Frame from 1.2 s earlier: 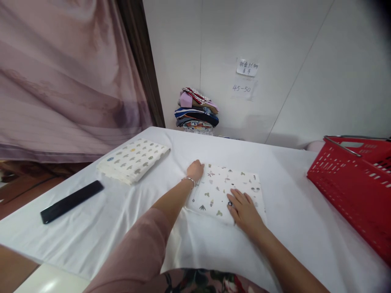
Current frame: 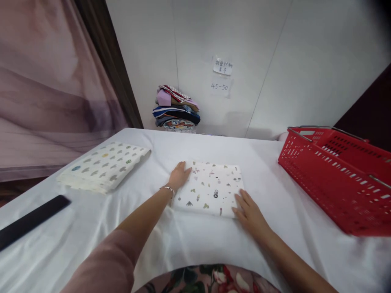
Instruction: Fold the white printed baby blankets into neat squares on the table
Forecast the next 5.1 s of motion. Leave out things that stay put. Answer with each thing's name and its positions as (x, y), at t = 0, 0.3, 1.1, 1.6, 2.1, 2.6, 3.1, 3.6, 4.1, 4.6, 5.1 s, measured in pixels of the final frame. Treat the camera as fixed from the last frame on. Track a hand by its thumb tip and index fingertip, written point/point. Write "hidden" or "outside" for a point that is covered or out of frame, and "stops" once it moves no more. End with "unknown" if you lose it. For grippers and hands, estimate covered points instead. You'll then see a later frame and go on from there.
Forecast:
white baby blanket with small scattered prints: (210, 187) (211, 188) (225, 188) (231, 188) (231, 186) (230, 188) stops
left hand: (190, 168)/(185, 162) (187, 172)/(180, 166) (192, 180)/(189, 175) (208, 199)/(204, 200) (211, 195)/(206, 187) (210, 197)/(209, 193) (210, 194)/(209, 191) (210, 194)/(208, 193) (206, 197)/(204, 199) stops
right hand: (234, 209)/(235, 196) (242, 206)/(239, 193) (252, 184)/(257, 177) (249, 177)/(251, 169) (225, 188)/(221, 182) (216, 173)/(211, 173) (216, 173)/(214, 174) (215, 170)/(214, 171) (213, 172)/(210, 173) (215, 165)/(211, 165) (213, 164)/(210, 164)

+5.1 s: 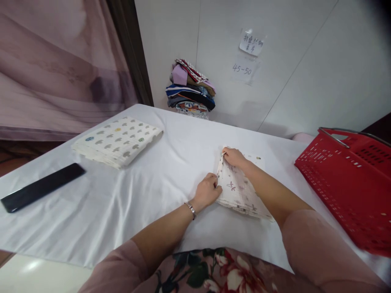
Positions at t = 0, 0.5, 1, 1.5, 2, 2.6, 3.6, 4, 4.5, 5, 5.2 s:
white baby blanket with small scattered prints: (243, 184) (242, 182) (240, 180) (240, 180) (240, 180) (242, 181) (247, 184) (246, 182) (221, 174) (215, 170) (215, 170)
left hand: (217, 187)/(216, 190) (217, 188)/(217, 190) (217, 187)/(216, 190) (218, 187)/(216, 190) (218, 188)/(216, 190) (216, 189)/(218, 179) (216, 175)/(216, 170) (221, 156)/(218, 150) (190, 166)/(187, 163) (184, 168)/(179, 167) (184, 169)/(178, 171)
right hand: (227, 155)/(222, 154) (229, 152)/(225, 151) (226, 150)/(226, 145) (220, 150)/(220, 149) (220, 168)/(221, 160) (259, 199)/(261, 189) (267, 180)/(269, 175) (266, 185)/(271, 179) (241, 162)/(242, 152) (226, 182)/(221, 176) (223, 196)/(219, 185)

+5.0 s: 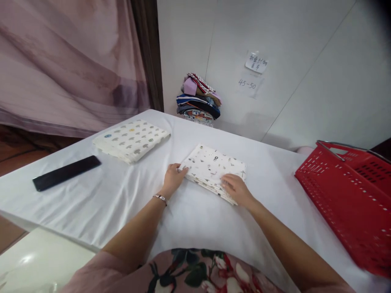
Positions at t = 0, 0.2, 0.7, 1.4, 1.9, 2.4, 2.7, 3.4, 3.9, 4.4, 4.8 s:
left hand: (186, 168)/(182, 167) (186, 169)/(181, 171) (189, 162)/(186, 164) (183, 170)/(180, 171) (181, 175)/(178, 175) (196, 173)/(196, 166) (198, 177)/(198, 170) (202, 172)/(199, 163) (207, 159)/(204, 152) (204, 157)/(201, 152) (193, 161)/(188, 158)
right hand: (224, 184)/(219, 178) (220, 197)/(217, 187) (226, 196)/(218, 186) (230, 200)/(220, 188) (236, 203)/(225, 191) (237, 203)/(225, 191) (236, 204)/(224, 191) (224, 182)/(223, 175) (225, 166)/(228, 159) (230, 169)/(231, 164) (235, 185)/(236, 176)

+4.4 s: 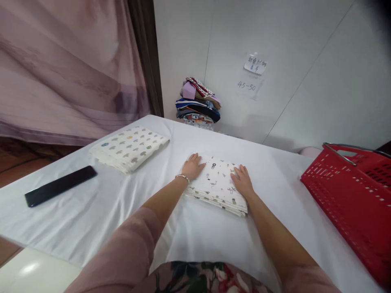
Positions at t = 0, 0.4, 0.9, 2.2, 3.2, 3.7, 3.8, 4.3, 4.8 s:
left hand: (204, 164)/(201, 158) (192, 168)/(188, 165) (195, 174)/(187, 167) (203, 196)/(203, 185) (198, 197)/(199, 192) (198, 197)/(198, 193) (199, 196)/(198, 193) (200, 196)/(202, 191) (199, 195)/(202, 191)
right hand: (232, 175)/(233, 169) (238, 193)/(238, 183) (243, 179)/(240, 172) (228, 198)/(225, 187) (218, 193)/(213, 189) (218, 198)/(212, 190) (218, 198)/(212, 190) (220, 197)/(215, 192) (260, 193)/(255, 188)

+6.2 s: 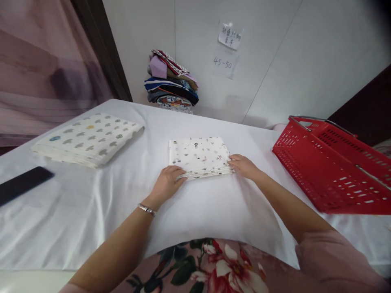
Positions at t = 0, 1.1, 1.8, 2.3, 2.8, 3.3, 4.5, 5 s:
right hand: (234, 166)/(227, 165) (236, 165)/(232, 165) (232, 164)/(236, 167) (234, 164)/(238, 165) (232, 165)/(236, 167) (230, 166)/(235, 168) (232, 167)/(236, 167) (230, 164)/(235, 165)

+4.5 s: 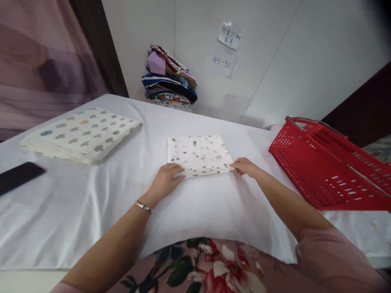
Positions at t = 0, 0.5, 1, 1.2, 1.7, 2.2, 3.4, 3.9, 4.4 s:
right hand: (229, 166)/(234, 166) (228, 163)/(233, 163) (228, 164)/(232, 166) (227, 164)/(232, 165) (227, 165)/(232, 166) (227, 157)/(230, 159) (224, 164)/(229, 167) stops

